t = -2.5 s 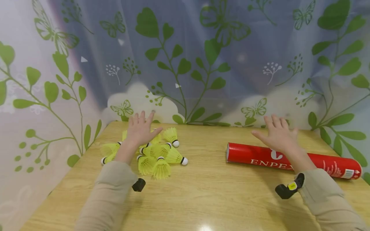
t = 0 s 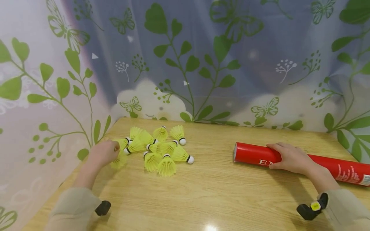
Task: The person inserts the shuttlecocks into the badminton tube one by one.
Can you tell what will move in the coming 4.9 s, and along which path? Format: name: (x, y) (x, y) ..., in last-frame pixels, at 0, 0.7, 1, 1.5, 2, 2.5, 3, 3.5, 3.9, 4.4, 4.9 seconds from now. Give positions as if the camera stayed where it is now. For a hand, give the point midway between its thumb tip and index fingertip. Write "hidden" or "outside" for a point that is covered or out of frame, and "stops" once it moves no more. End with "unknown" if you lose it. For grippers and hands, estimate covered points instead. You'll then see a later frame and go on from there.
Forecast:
red badminton tube: (305, 164) (305, 164) (305, 164) (305, 164) (307, 164) (307, 160) (297, 155) (295, 155) stops
yellow shuttlecock: (118, 160) (125, 149) (132, 148) (148, 144) (165, 141) (177, 137) (191, 135) (209, 138) (220, 139) (225, 139) (228, 139)
left hand: (120, 150) (125, 141) (133, 137) (150, 134) (166, 131) (175, 129) (186, 127) (202, 130) (213, 131) (221, 132) (223, 131)
right hand: (263, 154) (264, 155) (265, 154) (265, 154) (266, 153) (266, 149) (263, 146) stops

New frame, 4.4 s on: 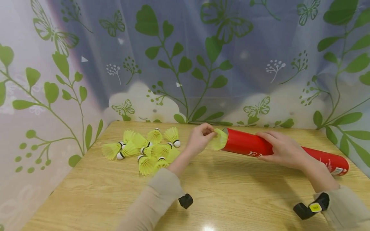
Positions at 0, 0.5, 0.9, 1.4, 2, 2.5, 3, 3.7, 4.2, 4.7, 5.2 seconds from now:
left hand: (215, 133) (217, 132) (220, 133) (219, 132) (222, 133) (216, 132) (196, 129) (145, 131) (120, 138) (116, 143) (114, 144)

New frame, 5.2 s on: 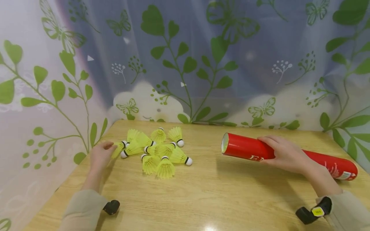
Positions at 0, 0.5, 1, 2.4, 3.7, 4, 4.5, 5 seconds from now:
yellow shuttlecock: (118, 148) (115, 150) (113, 142) (166, 133) (212, 139) (218, 142) (225, 144) (226, 144)
left hand: (118, 143) (114, 143) (112, 136) (160, 128) (207, 135) (214, 138) (222, 139) (223, 142)

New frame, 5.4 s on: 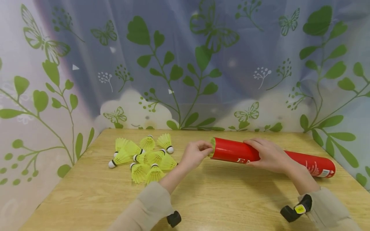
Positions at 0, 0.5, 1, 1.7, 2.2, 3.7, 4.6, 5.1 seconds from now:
yellow shuttlecock: (138, 172) (138, 172) (138, 172) (138, 172) (138, 172) (138, 172) (135, 170) (131, 167)
left hand: (212, 148) (215, 147) (215, 147) (211, 145) (196, 149) (140, 159) (133, 161) (126, 160)

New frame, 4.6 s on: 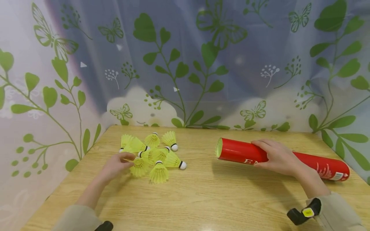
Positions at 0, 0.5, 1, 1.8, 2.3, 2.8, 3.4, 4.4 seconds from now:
yellow shuttlecock: (139, 166) (135, 164) (135, 161) (157, 155) (172, 154) (192, 153) (200, 152) (211, 146)
left hand: (138, 158) (131, 156) (132, 154) (152, 147) (165, 145) (184, 145) (193, 145) (203, 141)

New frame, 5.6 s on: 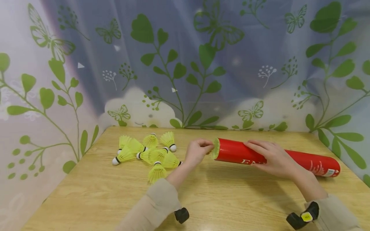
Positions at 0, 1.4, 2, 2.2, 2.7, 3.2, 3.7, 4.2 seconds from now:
left hand: (213, 144) (214, 143) (216, 145) (217, 144) (209, 144) (192, 145) (170, 150) (157, 160)

